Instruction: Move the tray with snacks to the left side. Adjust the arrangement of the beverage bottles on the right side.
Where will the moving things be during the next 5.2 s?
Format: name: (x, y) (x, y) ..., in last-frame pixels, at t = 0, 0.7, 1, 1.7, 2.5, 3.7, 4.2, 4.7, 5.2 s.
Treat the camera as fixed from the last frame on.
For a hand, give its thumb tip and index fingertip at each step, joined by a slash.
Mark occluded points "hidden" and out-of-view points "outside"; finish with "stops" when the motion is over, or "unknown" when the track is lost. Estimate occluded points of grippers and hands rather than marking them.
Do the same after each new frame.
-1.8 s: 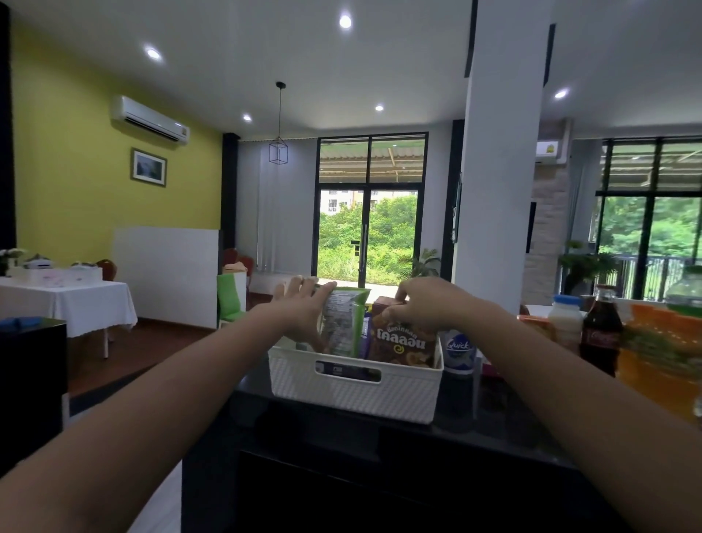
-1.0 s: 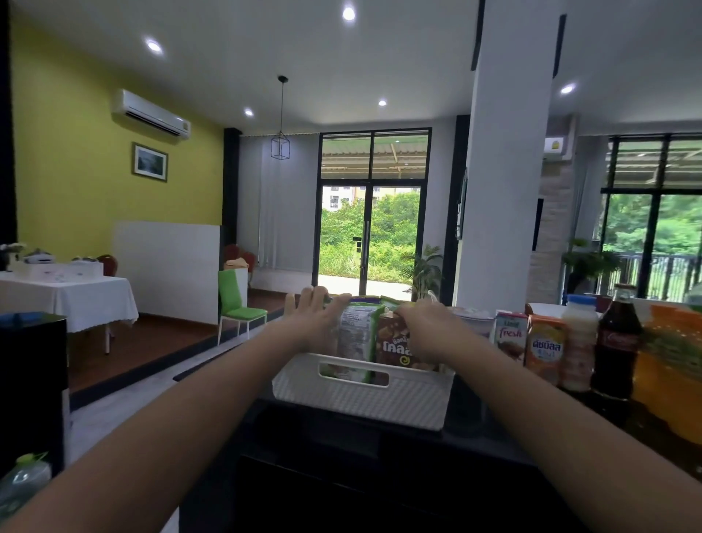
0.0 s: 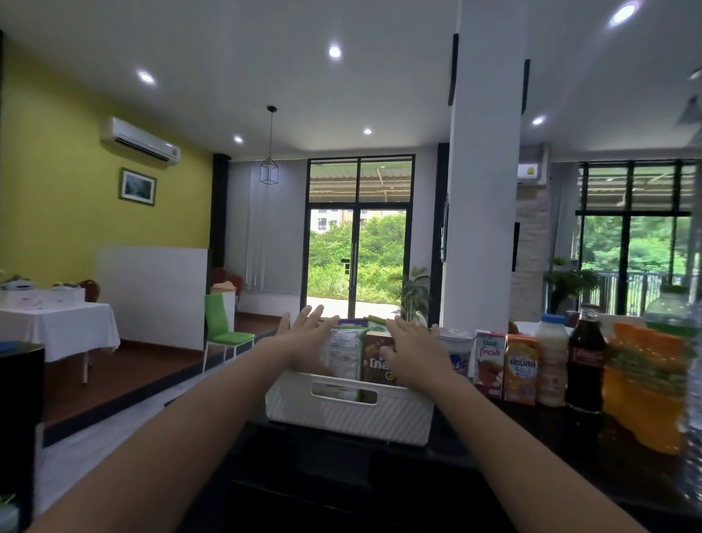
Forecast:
green and silver snack packet: (344, 352) (319, 351) stops
green-label water bottle: (670, 324) (670, 324) (670, 324) (670, 324) (670, 324) (670, 324) (673, 362) stops
left hand: (340, 378)/(337, 314) (385, 340)/(366, 305) (517, 361)/(486, 321) outside outside outside (693, 287)/(680, 279) (699, 288)/(661, 293) (691, 289)/(669, 282)
right hand: (383, 344)/(385, 318) (468, 347)/(473, 341) (577, 375)/(583, 349) outside outside outside (701, 285)/outside outside outside

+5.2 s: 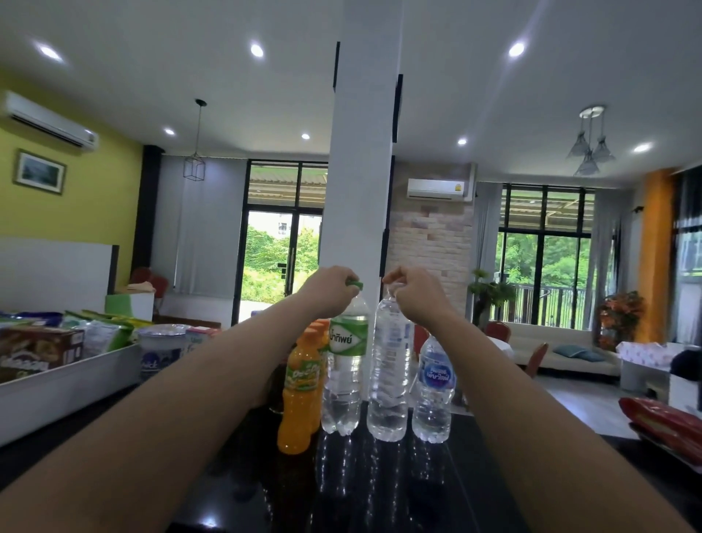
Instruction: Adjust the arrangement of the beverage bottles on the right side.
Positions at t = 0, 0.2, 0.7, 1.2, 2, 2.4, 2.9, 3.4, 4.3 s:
tall white-capped water bottle: (391, 367) (393, 367) (395, 366) (380, 353) stops
orange soda bottle: (301, 391) (301, 391) (301, 391) (301, 391) (334, 397) (307, 401) (320, 400) (312, 396) (316, 400)
orange soda bottle: (317, 375) (317, 375) (317, 375) (317, 375) (302, 379) (295, 385) (304, 382) stops
left hand: (359, 285)/(357, 278) (366, 284)/(358, 277) (360, 290)/(358, 275) (310, 308)/(318, 294) (314, 326)/(330, 322) (333, 331)/(303, 332) (319, 334)/(318, 328) (316, 327)/(319, 327) (251, 317)/(267, 297)
right hand: (397, 286)/(385, 282) (406, 293)/(392, 276) (397, 289)/(397, 276) (355, 338)/(358, 314) (302, 416)/(329, 402) (289, 448)/(290, 412) (286, 428)/(320, 397) (287, 431)/(315, 395) (288, 275)/(295, 267)

